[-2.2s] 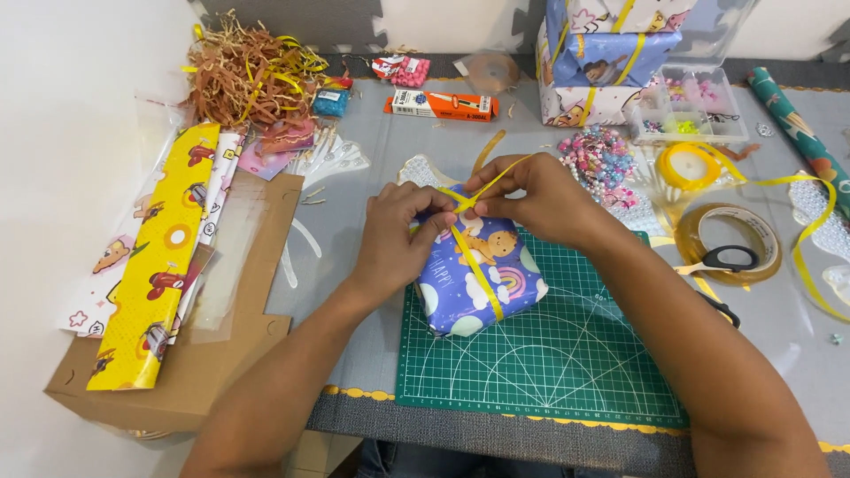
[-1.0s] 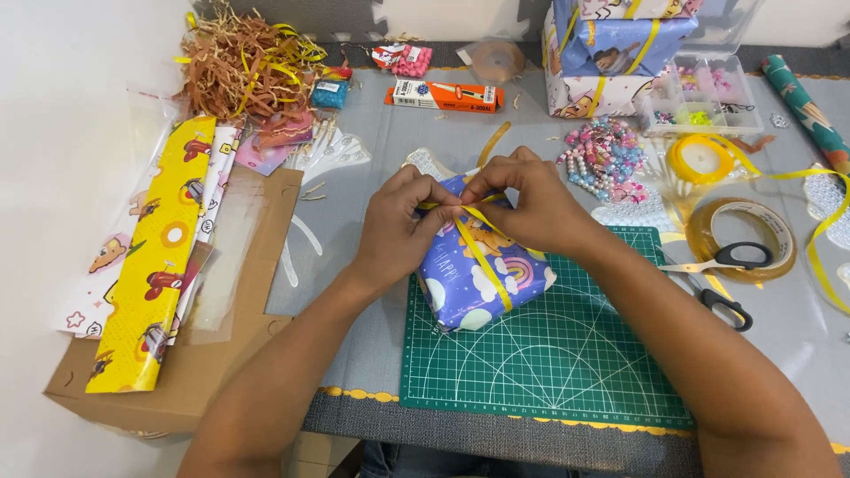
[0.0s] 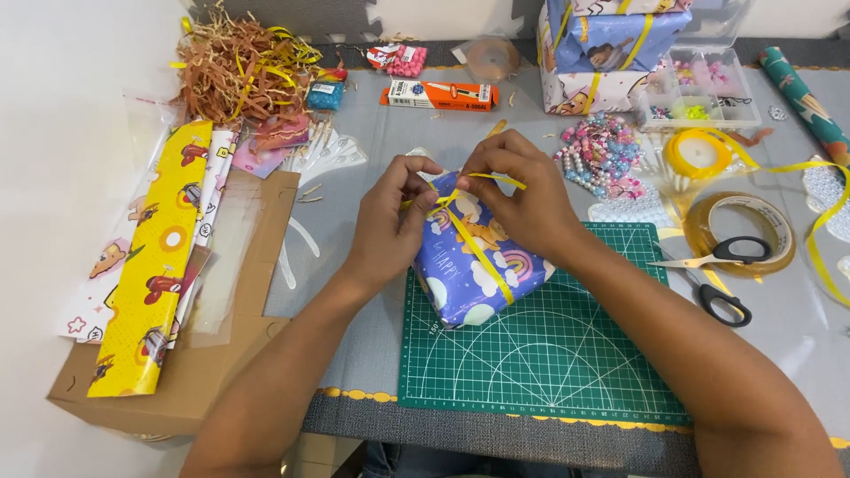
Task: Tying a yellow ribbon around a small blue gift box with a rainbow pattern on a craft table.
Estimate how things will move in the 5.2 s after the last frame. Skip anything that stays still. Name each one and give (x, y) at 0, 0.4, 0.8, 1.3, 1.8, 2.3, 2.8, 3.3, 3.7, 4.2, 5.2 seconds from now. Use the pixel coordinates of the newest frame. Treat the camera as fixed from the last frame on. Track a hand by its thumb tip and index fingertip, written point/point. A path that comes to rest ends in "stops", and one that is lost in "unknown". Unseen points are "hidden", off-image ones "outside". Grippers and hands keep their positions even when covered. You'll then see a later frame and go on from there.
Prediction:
small blue gift box with rainbow pattern: (479, 252) (479, 256) (480, 251) (480, 247) (479, 243) (482, 259) (497, 257) (502, 255) (503, 256) (508, 256) (502, 252)
yellow ribbon length: (453, 198) (454, 200) (464, 201) (466, 202) (459, 197) (461, 203) (503, 201) (504, 203) (514, 206) stops
left hand: (434, 191)/(442, 175) (450, 202)/(446, 203) (451, 201)/(447, 202) (451, 204)/(449, 204) (446, 201)/(445, 201) (456, 200)/(456, 204) (503, 197)/(509, 196) (494, 194)/(500, 194) (507, 206)/(514, 205) (510, 202)/(515, 198) (517, 202)/(513, 200)
right hand: (464, 177)/(457, 173) (460, 189)/(456, 184) (504, 164)/(493, 157) (495, 189)/(487, 185) (485, 177)/(476, 167) (482, 186)/(470, 178) (535, 198)/(516, 176) (538, 192)/(514, 173) (535, 196)/(513, 177) (552, 175)/(532, 165) (481, 318)/(499, 281)

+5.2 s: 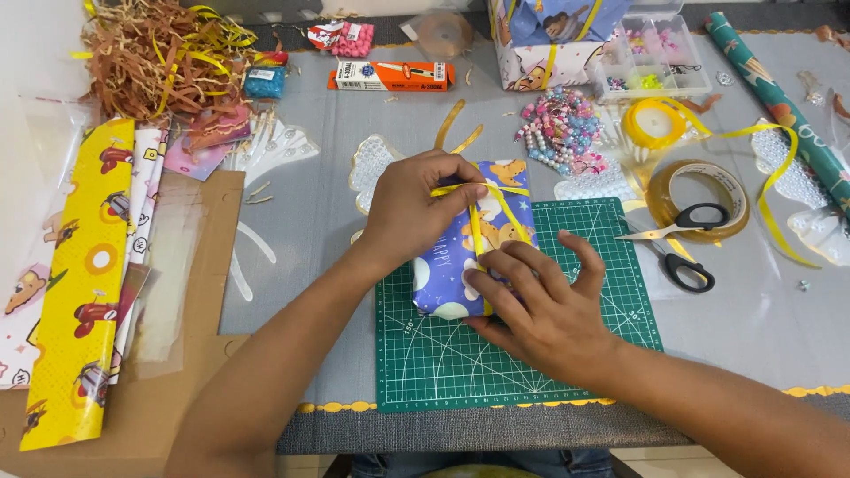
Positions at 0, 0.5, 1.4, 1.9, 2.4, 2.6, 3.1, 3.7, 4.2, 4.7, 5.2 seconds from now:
left hand: (485, 187)/(480, 184) (478, 193)/(481, 184) (476, 198)/(479, 192) (478, 194)/(481, 191) (476, 181)/(482, 184) (474, 184)/(482, 181) (469, 177)/(459, 156) (460, 178)/(463, 163) (459, 186)/(465, 186) (466, 173)/(471, 178) (482, 182)/(475, 180)
right hand: (459, 312)/(474, 273) (550, 172)/(528, 154) (473, 174)/(453, 183) (493, 135)/(487, 142) (500, 198)/(496, 189) (494, 186)/(489, 182) (501, 177)/(492, 173) (500, 172)/(492, 168) (504, 168)/(499, 166) (500, 170)/(494, 164) (495, 169)/(503, 150)

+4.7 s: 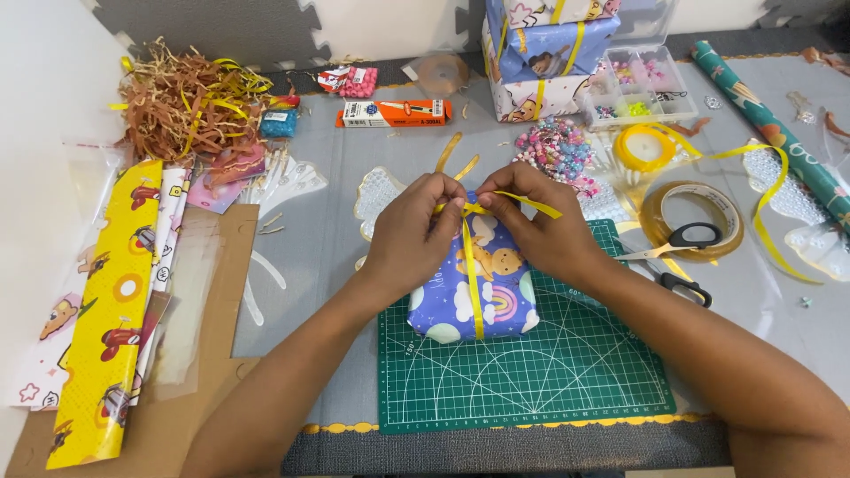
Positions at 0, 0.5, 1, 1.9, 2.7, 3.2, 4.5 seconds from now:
left hand: (455, 201)/(461, 204) (470, 209)/(465, 207) (463, 207)/(462, 210) (459, 206)/(461, 212) (446, 207)/(443, 190) (454, 213)/(470, 212) (464, 204)/(463, 213)
right hand: (488, 196)/(482, 191) (483, 195)/(489, 178) (478, 208)/(473, 205) (478, 212)/(476, 195) (482, 244)/(480, 244) (484, 220)/(480, 219) (483, 191)/(463, 183)

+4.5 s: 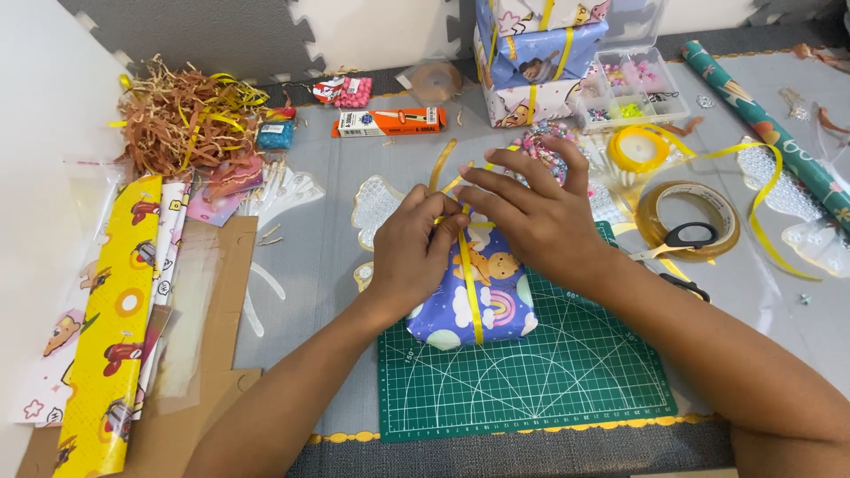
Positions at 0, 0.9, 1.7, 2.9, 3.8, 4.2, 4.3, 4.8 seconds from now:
left hand: (461, 211)/(460, 219) (461, 211)/(460, 221) (463, 213)/(461, 221) (458, 219)/(457, 225) (441, 217)/(439, 196) (438, 216)/(441, 203) (441, 215)/(444, 208) (427, 227)/(430, 234)
right hand: (478, 197)/(459, 191) (500, 217)/(502, 217) (480, 217)/(472, 208) (464, 228)/(467, 226) (473, 206)/(462, 209) (466, 225)/(460, 230) (470, 225)/(464, 230) (468, 212)/(463, 202)

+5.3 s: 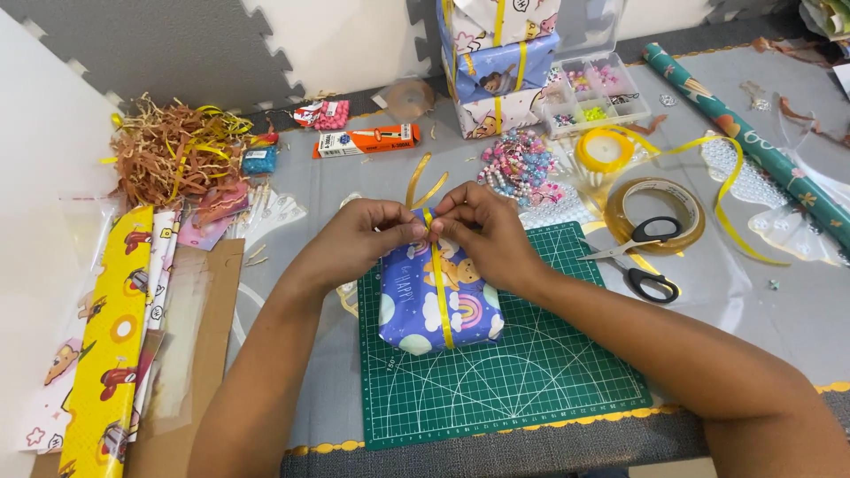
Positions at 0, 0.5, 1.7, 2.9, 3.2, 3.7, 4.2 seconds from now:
left hand: (425, 237)/(431, 250) (396, 226)/(402, 225) (403, 215)/(412, 222) (408, 217)/(414, 222) (400, 235)/(405, 242) (397, 232)/(400, 234) (418, 243)/(427, 250)

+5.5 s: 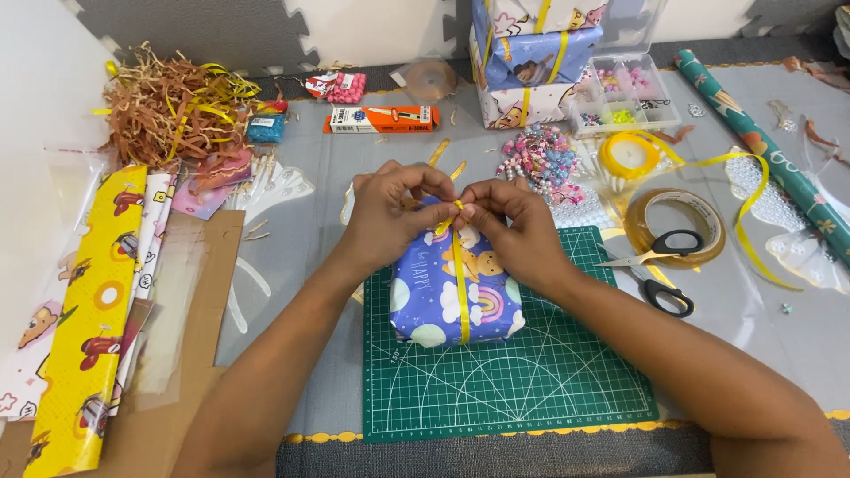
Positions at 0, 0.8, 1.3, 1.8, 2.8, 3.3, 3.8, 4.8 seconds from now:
left hand: (459, 207)/(456, 196) (450, 219)/(450, 214) (455, 221)/(446, 213) (444, 219)/(445, 217) (446, 225)/(452, 219) (448, 223)/(452, 219) (453, 215)/(459, 216) (451, 205)/(452, 211)
right hand: (463, 205)/(454, 205) (462, 209)/(456, 215) (463, 211)/(458, 217) (464, 211)/(467, 206) (461, 223)/(460, 215) (458, 213)/(460, 216) (473, 217)/(468, 225) (466, 222)/(464, 219)

